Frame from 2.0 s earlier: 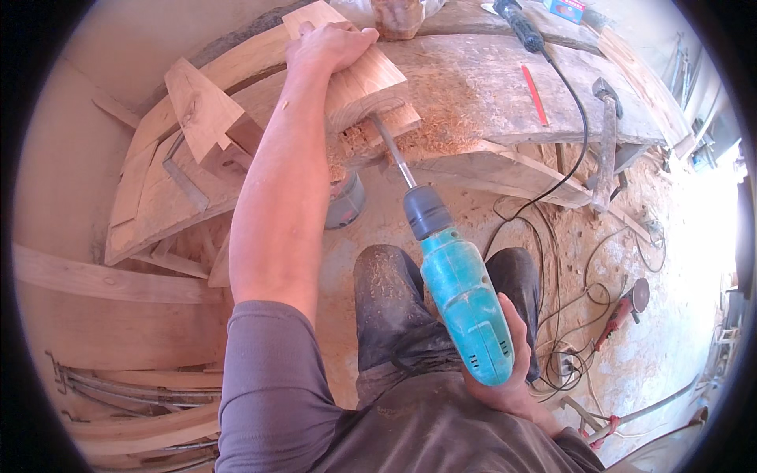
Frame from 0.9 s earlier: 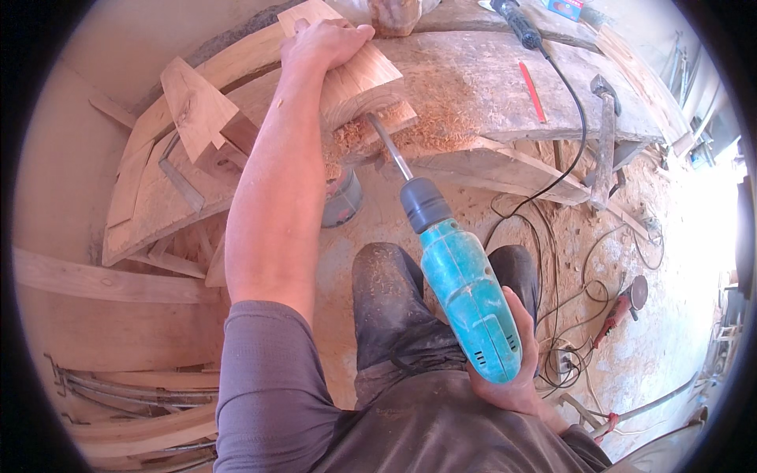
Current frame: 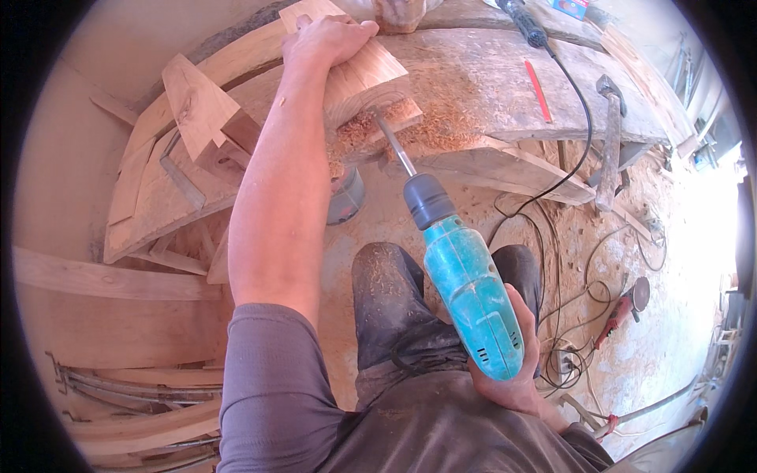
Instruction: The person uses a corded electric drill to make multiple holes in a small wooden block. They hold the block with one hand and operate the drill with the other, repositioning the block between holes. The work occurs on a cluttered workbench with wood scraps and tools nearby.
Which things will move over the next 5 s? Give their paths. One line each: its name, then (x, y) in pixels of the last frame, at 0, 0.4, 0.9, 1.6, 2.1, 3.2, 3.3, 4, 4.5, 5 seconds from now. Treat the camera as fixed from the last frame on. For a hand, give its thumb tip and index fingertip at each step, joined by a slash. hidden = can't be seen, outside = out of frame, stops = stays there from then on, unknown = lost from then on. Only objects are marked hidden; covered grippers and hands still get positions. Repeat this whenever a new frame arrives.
teal corded electric drill: (468, 281) (468, 279) (467, 276) (464, 271) (463, 267) (458, 263) (459, 263) (472, 291) (491, 295) (494, 290)
left hand: (368, 30)/(350, 22) (368, 30)/(351, 22) (371, 26)/(350, 24) (370, 28)/(349, 24) (368, 28)/(348, 26) (366, 26)/(345, 26) (365, 26)/(345, 26) (364, 29)/(343, 25) (367, 26)/(331, 21) (366, 29)/(328, 27)
right hand: (468, 344)/(506, 290) (473, 341)/(505, 286) (473, 337)/(505, 284) (470, 338)/(500, 280) (467, 329)/(504, 273) (464, 328)/(497, 272) (465, 330)/(495, 274) (471, 354)/(509, 305) (482, 350)/(526, 310) (490, 347)/(502, 315)

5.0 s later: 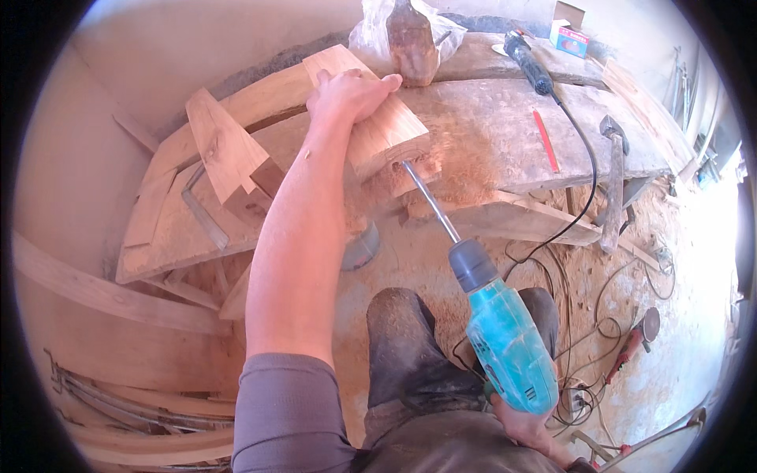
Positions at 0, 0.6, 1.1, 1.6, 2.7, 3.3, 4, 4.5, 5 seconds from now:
teal corded electric drill: (506, 332) (500, 329) (498, 329) (495, 328) (464, 327) (463, 319) (459, 312) (460, 324) (453, 328)
right hand: (502, 385)/(514, 355) (484, 394)/(516, 354) (487, 388)/(527, 347) (483, 391)/(527, 345) (455, 384)/(495, 340) (450, 379)/(491, 332) (444, 359)/(470, 323) (455, 373)/(490, 335) (460, 372)/(503, 335)

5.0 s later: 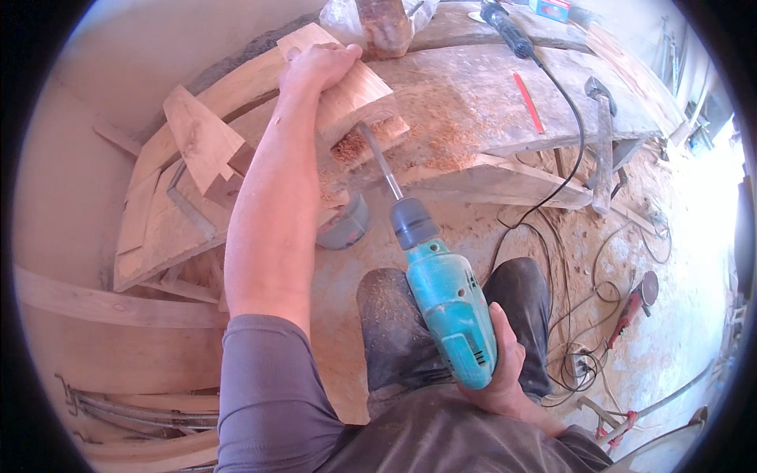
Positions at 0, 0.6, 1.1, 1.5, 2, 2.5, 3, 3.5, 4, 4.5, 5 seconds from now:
teal corded electric drill: (447, 300) (461, 296) (465, 291) (468, 288) (472, 283) (472, 281) (472, 279) (474, 275) (470, 272) (467, 271) (465, 268)
right hand: (458, 345)/(498, 304) (463, 350)/(500, 303) (476, 345)/(510, 295) (475, 343)/(511, 292) (474, 343)/(514, 288) (474, 343)/(512, 288) (473, 339)/(512, 285) (474, 338)/(511, 282) (472, 335)/(508, 279) (468, 334)/(506, 277) (466, 330)/(503, 274)

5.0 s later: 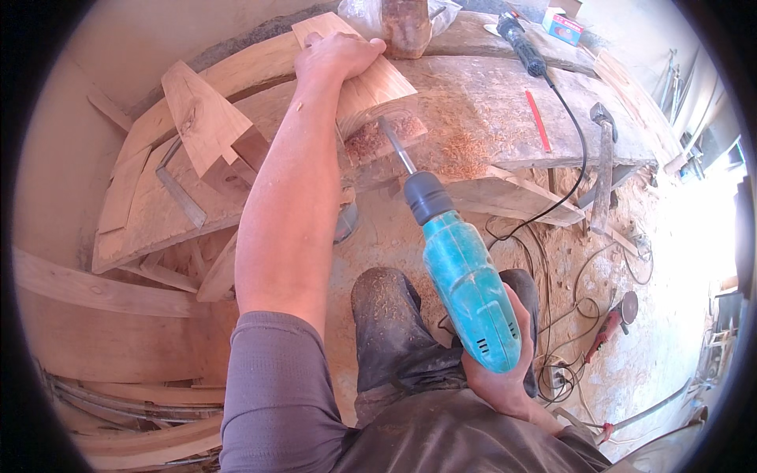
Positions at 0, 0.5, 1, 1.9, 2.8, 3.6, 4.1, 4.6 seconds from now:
teal corded electric drill: (466, 278) (465, 275) (462, 275) (463, 275) (468, 266) (520, 270) (524, 299) (503, 295)
left hand: (379, 45)/(358, 49) (379, 45)/(356, 49) (374, 44)/(357, 46) (376, 45)/(356, 47) (376, 43)/(355, 48) (391, 61)/(347, 51) (316, 128)/(301, 91) (351, 39)/(323, 42)
right hand: (463, 339)/(504, 286) (462, 338)/(502, 285) (459, 340)/(498, 287) (464, 336)/(497, 286) (468, 338)/(500, 278) (496, 340)/(513, 302) (499, 368)/(514, 329) (483, 360)/(492, 329)

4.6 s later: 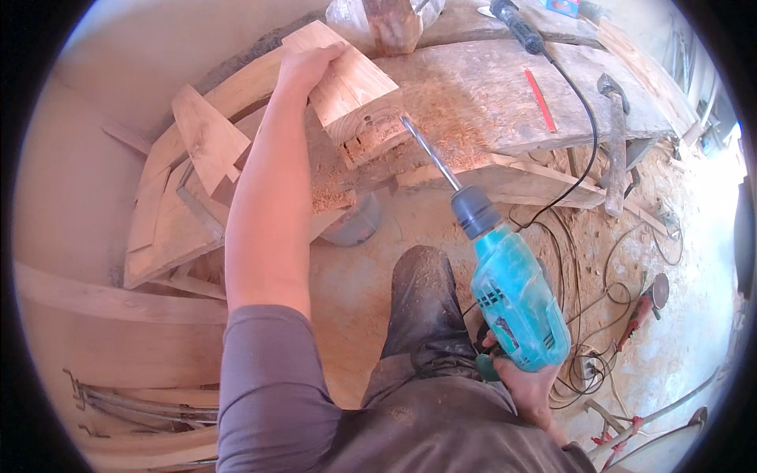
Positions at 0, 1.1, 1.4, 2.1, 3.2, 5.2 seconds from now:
teal corded electric drill: (516, 287) (502, 284) (498, 282) (495, 281) (490, 285) (484, 290)
left hand: (340, 45)/(315, 50) (367, 41)/(333, 48) (360, 43)/(330, 52) (363, 44)/(330, 55) (365, 41)/(325, 49) (362, 42)/(338, 55)
right hand: (495, 355)/(505, 323) (481, 360)/(507, 319) (479, 359)/(503, 317) (479, 356)/(504, 315) (486, 348)/(529, 299) (493, 364)/(547, 294)

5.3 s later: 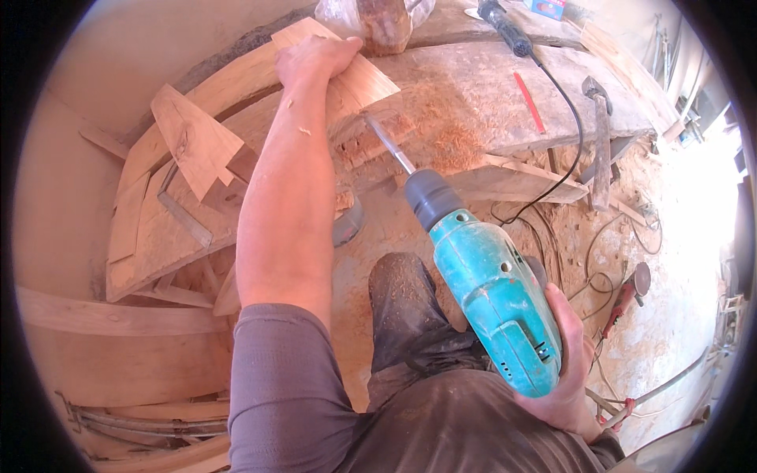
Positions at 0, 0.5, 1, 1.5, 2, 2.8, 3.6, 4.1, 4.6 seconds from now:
teal corded electric drill: (490, 287) (446, 287) (470, 276) (471, 274) (474, 275) (438, 279) (455, 257) (449, 256) (444, 257)
right hand: (503, 355)/(551, 286) (480, 346)/(497, 278) (462, 365)/(495, 287) (467, 349)/(494, 279) (466, 347)/(496, 280) (440, 350)/(484, 269) (450, 326)/(476, 268) (444, 324)/(473, 264) (439, 321)/(469, 265)

